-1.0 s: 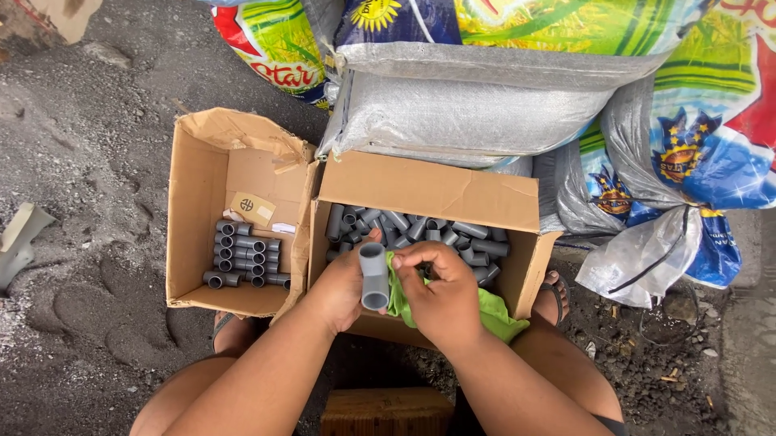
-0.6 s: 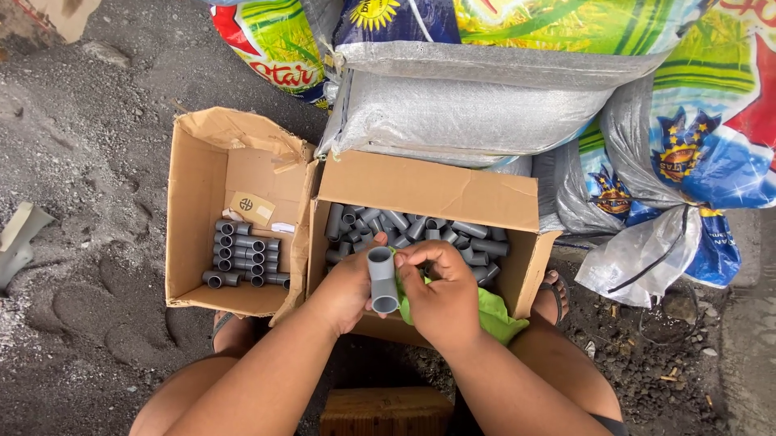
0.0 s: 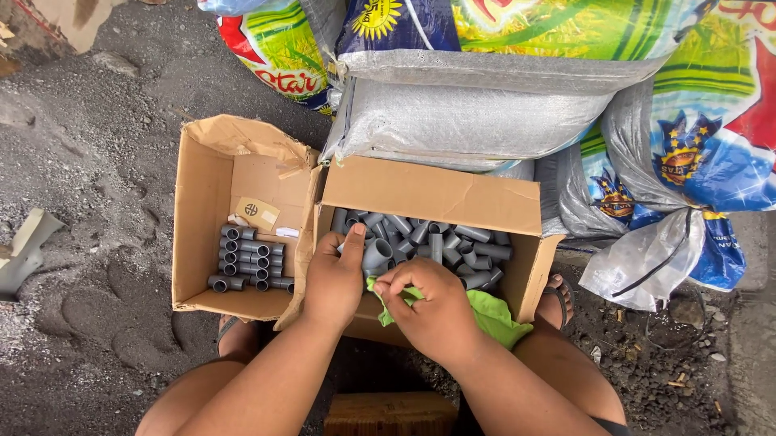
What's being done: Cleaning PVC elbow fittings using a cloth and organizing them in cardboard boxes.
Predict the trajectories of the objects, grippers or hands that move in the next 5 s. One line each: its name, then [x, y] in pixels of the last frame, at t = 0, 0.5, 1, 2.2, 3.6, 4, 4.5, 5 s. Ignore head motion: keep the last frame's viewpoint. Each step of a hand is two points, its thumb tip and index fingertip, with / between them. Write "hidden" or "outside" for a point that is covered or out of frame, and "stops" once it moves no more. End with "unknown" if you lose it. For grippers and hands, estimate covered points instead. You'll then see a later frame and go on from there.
gray PVC pipe fitting: [375, 257] [375, 254] [384, 258] [393, 270] [313, 275] [215, 262] hidden hidden
green cloth: [487, 314] [487, 314] [487, 315] [494, 326] [377, 307] [379, 300] [420, 307] [411, 304]
left hand: [354, 226]/[357, 255] [386, 248]/[364, 256] [377, 249]/[366, 263] [381, 265]/[392, 238] [305, 279]/[292, 260] [205, 263]/[191, 248] [223, 285]/[226, 277] [242, 299]/[262, 272]
right hand: [378, 282]/[392, 292] [402, 263]/[408, 276] [410, 248]/[417, 263] [417, 272]/[413, 276] [369, 255]/[383, 255] [372, 259]/[384, 254] [360, 299]/[366, 296] [359, 310]/[362, 309]

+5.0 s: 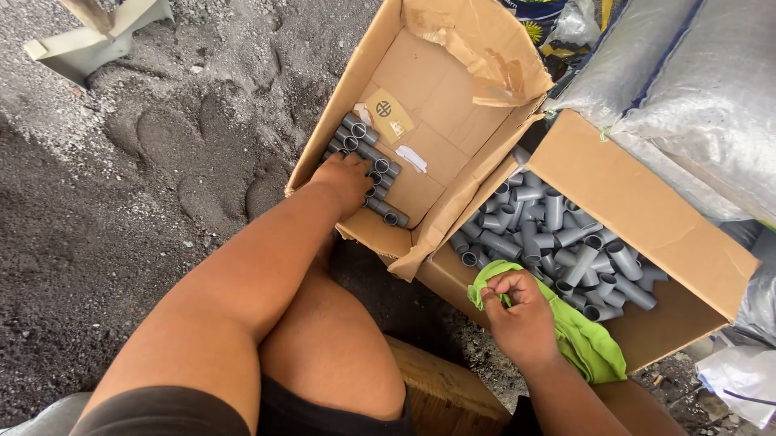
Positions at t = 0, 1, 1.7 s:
left hand: [343, 206]/[368, 183] [353, 187]/[349, 171] [346, 180]/[343, 174]
right hand: [488, 292]/[497, 295] [454, 280]/[462, 281] [460, 290]/[466, 288]

